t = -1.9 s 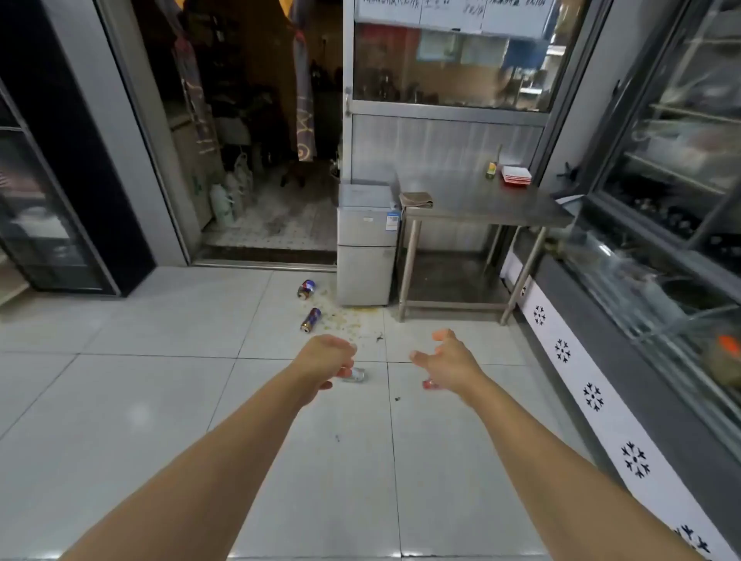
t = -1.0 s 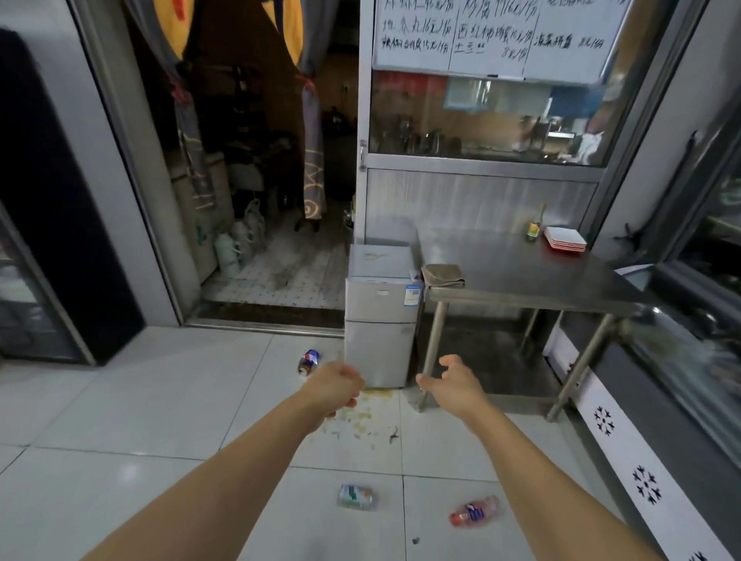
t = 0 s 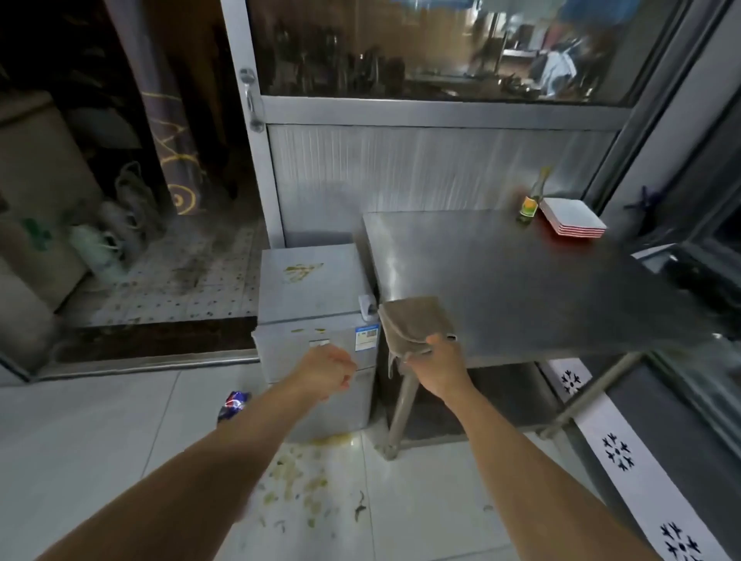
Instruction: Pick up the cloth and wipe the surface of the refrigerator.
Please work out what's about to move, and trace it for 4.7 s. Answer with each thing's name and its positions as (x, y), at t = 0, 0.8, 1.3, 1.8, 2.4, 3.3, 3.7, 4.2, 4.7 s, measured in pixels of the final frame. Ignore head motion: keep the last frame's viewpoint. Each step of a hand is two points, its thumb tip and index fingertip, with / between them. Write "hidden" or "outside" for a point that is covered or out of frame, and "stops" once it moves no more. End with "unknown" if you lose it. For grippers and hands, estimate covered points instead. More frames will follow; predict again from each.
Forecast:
brown cloth: (416, 325) (401, 326) (259, 300) (134, 295) (215, 259) (259, 254) (290, 257) (345, 260) (356, 250)
left hand: (354, 364)/(357, 363) (357, 331)/(356, 327) (240, 303)/(243, 315) (126, 290)/(150, 298) (195, 254)/(198, 248) (239, 233)/(255, 233) (271, 231)/(285, 230) (317, 246)/(331, 240) (322, 256)/(335, 250)
right hand: (406, 357)/(421, 345) (406, 313)/(418, 303) (259, 296)/(239, 264) (131, 280)/(118, 248) (218, 254)/(228, 251) (266, 241)/(270, 240) (301, 241)/(308, 242) (328, 259)/(346, 255) (341, 253)/(354, 245)

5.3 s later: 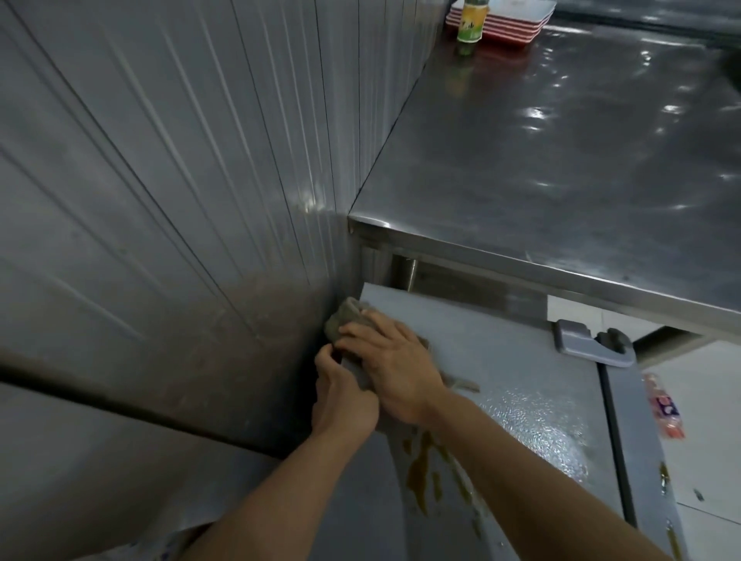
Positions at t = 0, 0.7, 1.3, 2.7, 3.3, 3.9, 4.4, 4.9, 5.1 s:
brown cloth: (354, 325) (534, 316) (535, 324) (405, 379) (367, 353) (328, 375) (298, 473) outside (352, 549)
left hand: (372, 383)/(337, 340) (372, 376)/(380, 319) (370, 374)/(377, 317) (333, 480)/(325, 413) (328, 500)/(310, 427) (338, 517)/(310, 469) outside/(266, 530) outside/(284, 516) outside/(311, 486)
right hand: (358, 370)/(335, 339) (519, 345)/(526, 308) (534, 359)/(535, 315) (435, 405)/(411, 371) (383, 382)/(363, 344) (342, 394)/(322, 374) (307, 503)/(293, 483) outside outside/(354, 550)

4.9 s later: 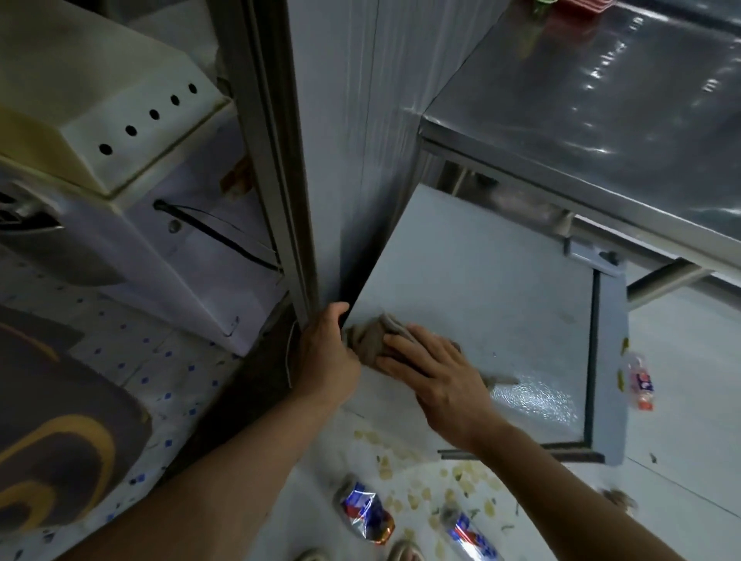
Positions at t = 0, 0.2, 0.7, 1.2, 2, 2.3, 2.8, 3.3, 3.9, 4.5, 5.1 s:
brown cloth: (377, 341) (392, 332) (441, 295) (489, 312) (590, 313) (582, 353) (572, 305) (523, 288) (567, 243) (610, 256) (633, 260)
left hand: (348, 347)/(348, 301) (364, 334)/(370, 287) (387, 327)/(389, 283) (427, 328)/(437, 292) (520, 334)/(530, 298) (512, 325)/(525, 295) (481, 294)/(499, 251) (489, 286)/(495, 232) (491, 277)/(496, 228) (493, 274)/(505, 237) (517, 286)/(527, 250)
right hand: (418, 382)/(382, 356) (409, 366)/(393, 333) (458, 334)/(449, 296) (508, 355)/(498, 314) (612, 350)/(605, 319) (591, 405)/(591, 359) (572, 344)/(570, 308) (524, 326)/(514, 294) (585, 264)/(583, 242) (613, 287)/(623, 257) (609, 282)/(631, 262)

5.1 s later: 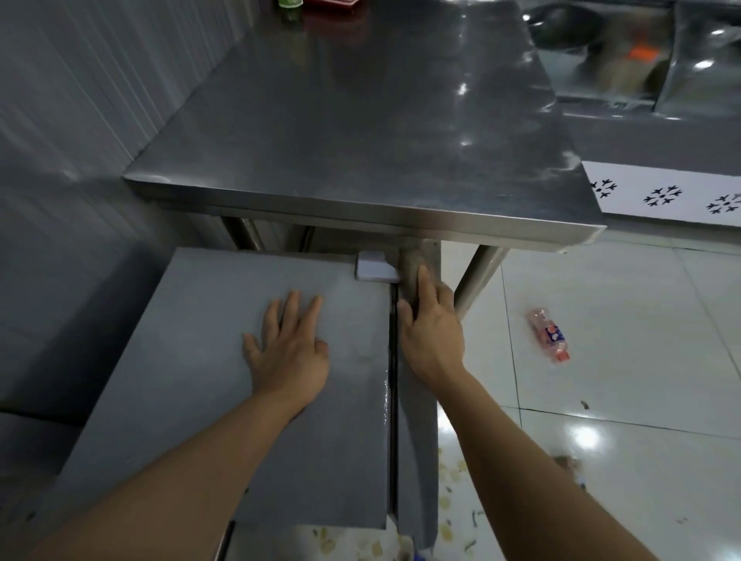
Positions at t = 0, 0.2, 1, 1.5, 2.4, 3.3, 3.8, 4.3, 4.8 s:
brown cloth: (418, 264) (413, 308) (410, 355) (407, 517) (322, 467) (173, 457) (168, 454) (39, 473) (140, 485)
left hand: (310, 335)/(311, 289) (309, 336)/(312, 291) (305, 423)/(326, 370) (256, 505)/(286, 443) (102, 548)/(152, 467) (48, 533)/(65, 467) (35, 531)/(50, 463) (33, 530)/(45, 472) (69, 537)/(77, 487)
right hand: (401, 297)/(420, 265) (403, 330)/(420, 300) (406, 380)/(421, 344) outside/(427, 510) (340, 532)/(334, 461) (178, 527)/(184, 456) (171, 523)/(172, 457) (69, 527)/(59, 477) (174, 529)/(150, 484)

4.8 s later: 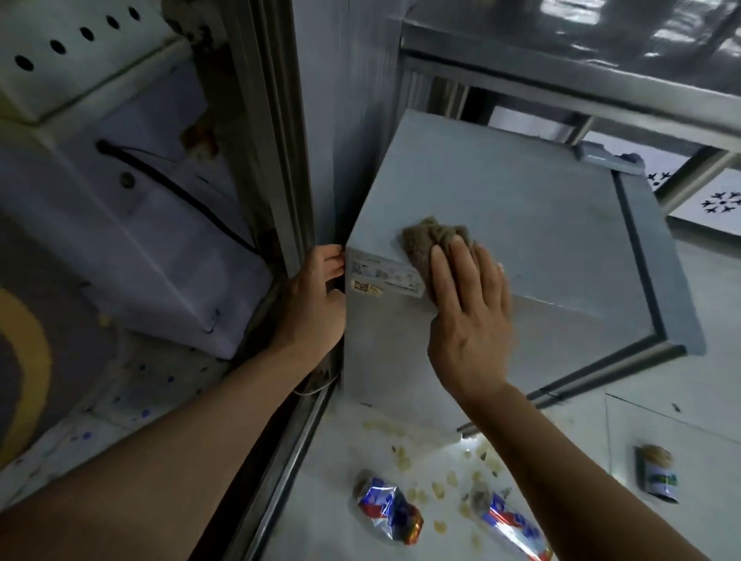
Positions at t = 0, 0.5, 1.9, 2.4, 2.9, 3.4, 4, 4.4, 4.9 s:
brown cloth: (433, 245) (429, 251) (414, 284) (496, 301) (592, 310) (662, 330) (652, 344) (549, 380) (486, 366)
left hand: (331, 295)/(347, 254) (341, 285)/(351, 267) (357, 311)/(350, 274) (391, 319)/(355, 283) (402, 315)/(354, 283) (404, 315)/(355, 285) (398, 330)/(354, 302) (392, 341)/(352, 314) (388, 338)/(351, 316)
right hand: (450, 292)/(445, 244) (432, 280)/(436, 251) (432, 323)/(420, 290) (498, 338)/(508, 307) (553, 333)/(607, 313) (628, 355)/(693, 336) (611, 355)/(673, 354) (541, 399)/(568, 385) (487, 389)/(491, 373)

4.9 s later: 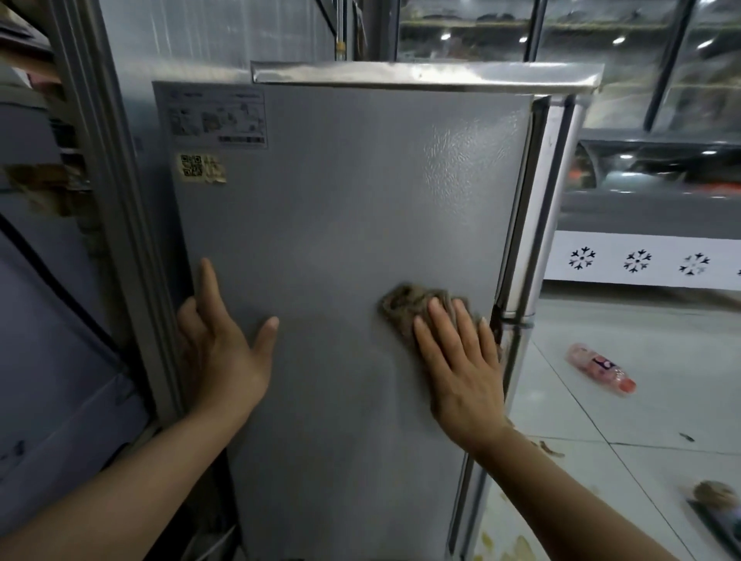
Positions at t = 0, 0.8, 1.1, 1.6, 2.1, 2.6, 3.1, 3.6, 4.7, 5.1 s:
brown cloth: (415, 310) (308, 230) (267, 340) (232, 344) (218, 328) (222, 366) (301, 436) (378, 442) (485, 409) (472, 440)
left hand: (273, 316)/(200, 262) (237, 355)/(199, 297) (222, 374)/(211, 327) (211, 405)/(214, 367) (187, 426)/(182, 377) (208, 430)/(203, 378) (249, 426)/(220, 370) (269, 413)/(222, 371) (266, 429)/(214, 381) (265, 438)/(216, 387)
right hand: (433, 355)/(421, 311) (344, 271)/(322, 222) (296, 374)/(259, 343) (257, 380)/(220, 350) (216, 372)/(198, 345) (260, 375)/(233, 351) (328, 442)/(309, 426) (393, 456)/(378, 444) (506, 421)/(497, 412) (487, 462)/(483, 444)

